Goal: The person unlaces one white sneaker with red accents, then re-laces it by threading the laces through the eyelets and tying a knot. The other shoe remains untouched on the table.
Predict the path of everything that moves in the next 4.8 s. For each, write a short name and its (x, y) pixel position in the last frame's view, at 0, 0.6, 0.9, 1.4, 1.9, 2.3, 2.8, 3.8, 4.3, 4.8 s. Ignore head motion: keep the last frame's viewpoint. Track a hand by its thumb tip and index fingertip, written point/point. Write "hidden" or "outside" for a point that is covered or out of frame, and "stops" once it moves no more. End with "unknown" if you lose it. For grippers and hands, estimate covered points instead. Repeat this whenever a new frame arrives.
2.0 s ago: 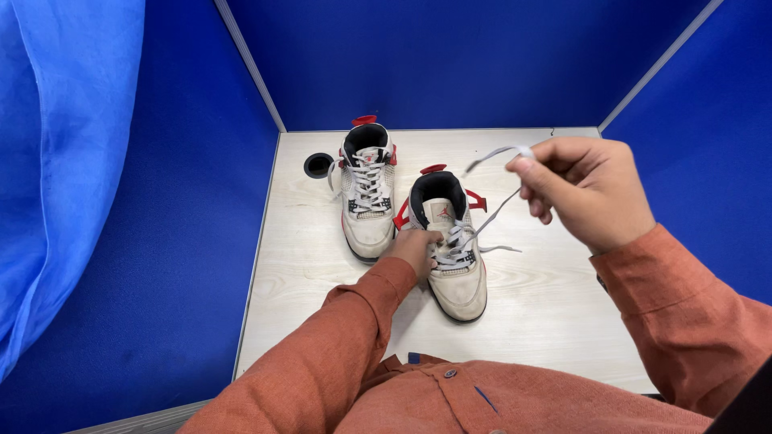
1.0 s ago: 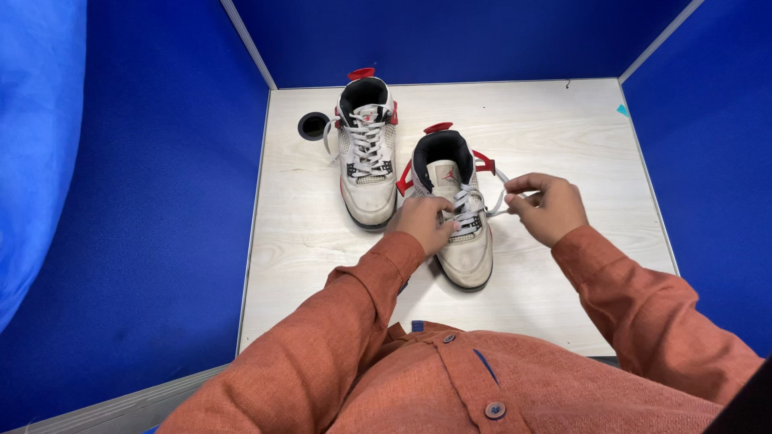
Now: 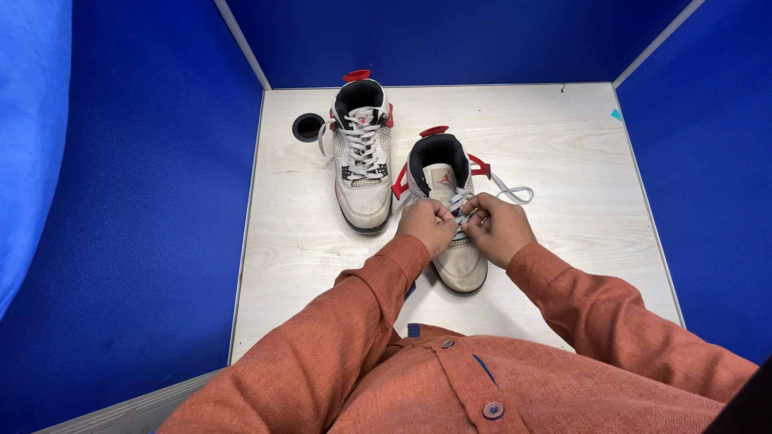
white shoelace: (462, 210) (461, 213) (460, 213) (457, 210) (466, 212) (454, 189) (434, 231) (440, 202) (445, 205) (491, 166)
left hand: (453, 222)/(450, 227) (446, 231)/(444, 233) (456, 234)/(440, 236) (469, 227)/(455, 236) (481, 228)/(474, 234) (468, 205)/(471, 195) (443, 242)/(423, 234) (448, 213)/(445, 216) (449, 210)/(444, 190) (452, 251)/(451, 217)
right hand: (467, 228)/(466, 216) (468, 229)/(469, 226) (465, 228)/(462, 216) (464, 229)/(453, 219) (460, 214)/(456, 204) (452, 225)/(432, 214) (443, 239)/(437, 232) (442, 228)/(429, 217) (453, 212)/(447, 204) (540, 147)/(530, 144)

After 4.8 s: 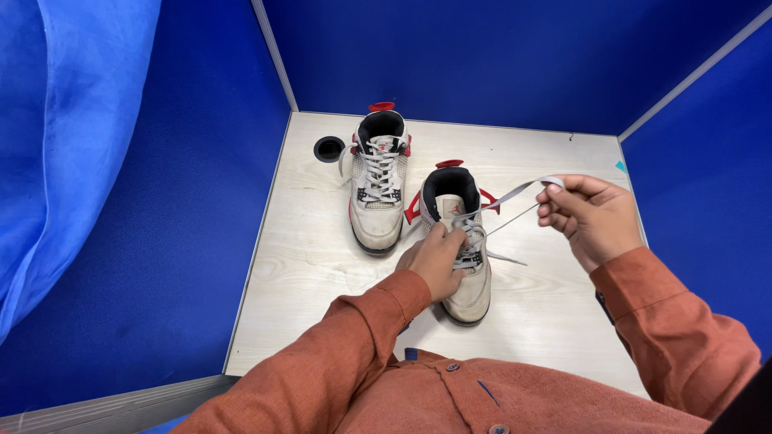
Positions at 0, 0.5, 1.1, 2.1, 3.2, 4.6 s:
white shoelace: (507, 200) (519, 228) (466, 241) (464, 248) (458, 253) (465, 259)
left hand: (462, 278)/(463, 245) (444, 269)/(448, 260) (451, 298)/(447, 253) (439, 282)/(452, 250) (440, 279)/(446, 237) (439, 273)/(447, 236)
right hand: (555, 188)/(546, 184) (587, 194)/(583, 186) (471, 259)/(463, 246) (452, 268)/(452, 260) (457, 279)/(456, 277) (455, 290)/(458, 294)

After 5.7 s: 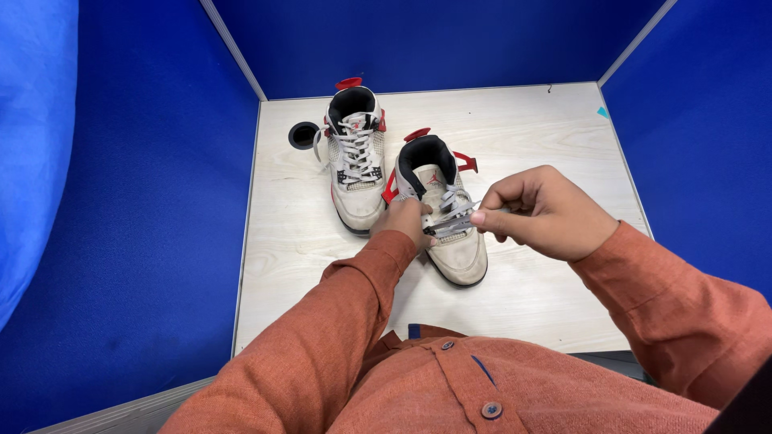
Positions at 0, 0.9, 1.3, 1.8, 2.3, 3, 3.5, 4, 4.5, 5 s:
white shoelace: (458, 217) (458, 201) (458, 209) (467, 206) (470, 207) (451, 194) (440, 208) (445, 203) (431, 200) (446, 206)
left hand: (434, 246)/(429, 211) (435, 247)/(431, 213) (441, 245)/(429, 217) (435, 230)/(432, 212) (459, 174)/(448, 156) (415, 161)/(430, 190) (431, 206)/(433, 213) (431, 180)/(438, 214) (406, 167)/(425, 173) (446, 206)/(450, 229)
right hand: (480, 219)/(486, 234) (482, 177)/(468, 198) (470, 200)/(475, 213) (490, 189)/(505, 209) (485, 180)/(483, 194) (481, 185)/(478, 191) (444, 226)/(445, 237) (451, 201)/(446, 217) (438, 224)/(444, 239) (452, 217)/(455, 223)

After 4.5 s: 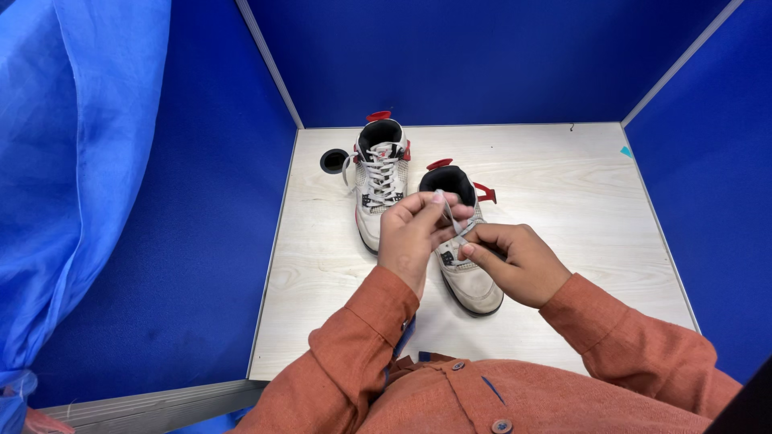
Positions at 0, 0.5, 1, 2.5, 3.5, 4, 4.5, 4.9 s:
white shoelace: (458, 227) (472, 233) (471, 236) (475, 228) (486, 231) (479, 224) (488, 228) (510, 233)
left hand: (437, 195)/(455, 201) (472, 234)/(475, 256) (465, 219)/(469, 245) (482, 229)/(486, 240) (480, 229)/(479, 225) (477, 227)/(487, 247) (501, 236)/(507, 245) (476, 234)/(463, 220)
right hand: (464, 250)/(469, 266) (477, 244)/(480, 251) (478, 244)/(473, 238) (473, 246)/(473, 237) (486, 246)/(481, 236) (478, 243)/(473, 247) (493, 242)/(489, 240) (542, 209)/(543, 216)

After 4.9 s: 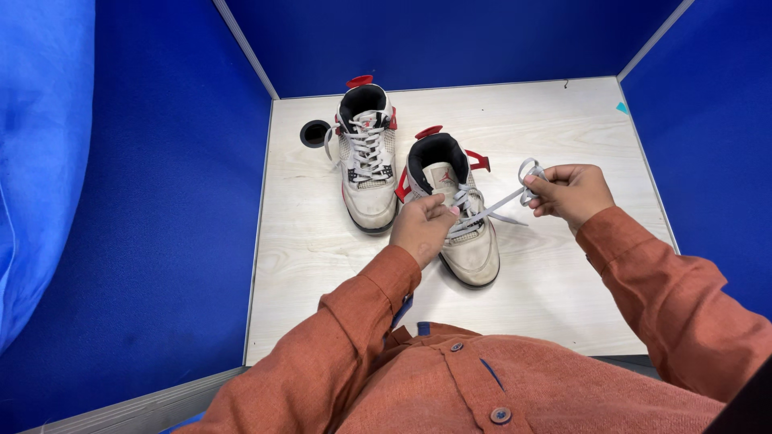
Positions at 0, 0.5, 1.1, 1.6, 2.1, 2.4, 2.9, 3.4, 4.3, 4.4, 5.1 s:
white shoelace: (495, 206) (495, 210) (478, 211) (474, 207) (469, 212) (469, 211) (468, 208) (466, 214) (448, 213) (448, 215) (458, 215)
left hand: (459, 210)/(446, 195) (462, 222)/(455, 210) (464, 244)/(463, 196) (465, 241)/(457, 220) (467, 244)/(457, 238) (462, 241)/(457, 237) (458, 233)/(455, 238) (477, 228)/(456, 242) (440, 174)/(453, 181) (445, 182)/(452, 191) (447, 206)/(439, 240)
right hand: (527, 179)/(528, 187) (525, 187)/(524, 187) (480, 237)/(474, 225) (466, 246)/(459, 230) (468, 243)/(468, 236) (472, 239)/(469, 234) (469, 240)/(468, 234) (474, 237)/(469, 228) (446, 244)/(450, 242) (442, 241)/(445, 235) (479, 209)/(483, 218)

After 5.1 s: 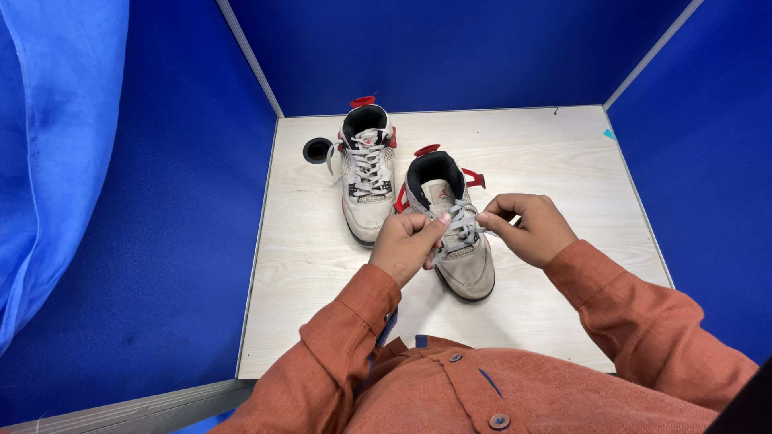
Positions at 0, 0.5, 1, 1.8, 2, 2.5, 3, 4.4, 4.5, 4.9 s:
white shoelace: (460, 223) (446, 228) (450, 223) (446, 227) (453, 217) (460, 215) (454, 223) (447, 229) (448, 225) (471, 195)
left hand: (450, 214)/(441, 246) (423, 198)/(432, 213) (445, 222)/(442, 239) (436, 208)/(441, 223) (436, 211)/(440, 225) (444, 213)/(448, 227) (454, 231)/(441, 246) (439, 233)/(426, 257) (435, 225)/(425, 248) (406, 209)/(406, 211)
right hand: (480, 217)/(483, 227) (440, 260)/(455, 268) (453, 231)/(457, 239) (452, 227)/(437, 218) (442, 234)/(428, 222) (435, 239)/(425, 230) (436, 253)/(428, 257) (433, 255)/(434, 271) (436, 247)/(434, 262) (475, 190)/(467, 204)

